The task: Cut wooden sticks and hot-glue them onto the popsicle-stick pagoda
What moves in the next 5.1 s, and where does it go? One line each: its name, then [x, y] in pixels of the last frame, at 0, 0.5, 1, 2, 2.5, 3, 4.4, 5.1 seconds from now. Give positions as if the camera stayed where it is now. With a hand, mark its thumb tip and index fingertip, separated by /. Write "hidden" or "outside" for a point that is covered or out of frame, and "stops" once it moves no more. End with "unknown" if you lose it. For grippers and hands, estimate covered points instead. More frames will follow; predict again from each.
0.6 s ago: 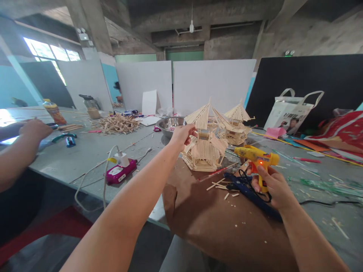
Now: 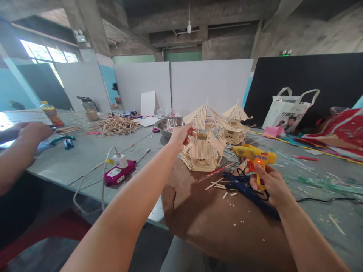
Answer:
yellow hot glue gun: [256, 157] [256, 157] [256, 157] [259, 156] [274, 155] [270, 155] [242, 162] [244, 163]
short wooden stick: hidden hidden hidden hidden hidden hidden [226, 175] [216, 164]
left hand: [194, 123]/[195, 130] [196, 117]/[195, 127] [197, 118]/[196, 125] [183, 120]/[189, 132] [213, 168]/[212, 171] [228, 191]/[226, 191] [227, 176]/[227, 176] [217, 168]/[218, 164]
right hand: [256, 165]/[250, 168] [255, 166]/[250, 170] [255, 165]/[250, 170] [259, 163]/[253, 165] [277, 157]/[268, 159] [273, 156]/[264, 158] [231, 175]/[231, 169] [245, 169]/[236, 170]

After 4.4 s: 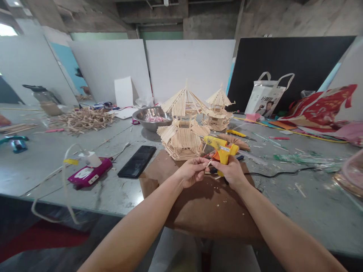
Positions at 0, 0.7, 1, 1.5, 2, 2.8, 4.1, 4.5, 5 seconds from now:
short wooden stick: [208, 163] [198, 153] [194, 149] stops
left hand: [209, 164]/[210, 163] [199, 157]/[200, 153] [195, 153]/[195, 148] stops
right hand: [212, 162]/[213, 157] [225, 155]/[218, 157] [225, 155]/[218, 159] [223, 157]/[219, 165] [222, 157]/[222, 168] [223, 156]/[223, 166] [221, 159]/[224, 168] [222, 159]/[223, 167] [229, 153]/[225, 161]

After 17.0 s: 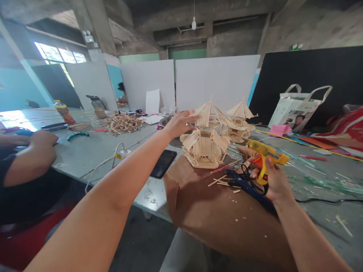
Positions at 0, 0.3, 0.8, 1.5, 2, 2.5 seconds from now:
yellow hot glue gun: [266, 155] [267, 155] [266, 155] [274, 152] [287, 152] [251, 162]
left hand: [194, 129]/[199, 118] [195, 128]/[201, 119] [196, 126]/[201, 119] [196, 127]/[199, 112] [224, 182]/[221, 185] [220, 180]/[226, 180]
right hand: [267, 159]/[256, 158] [266, 159]/[257, 159] [267, 159]/[257, 159] [276, 155]/[264, 156] [286, 154]/[278, 154] [250, 159]/[245, 163]

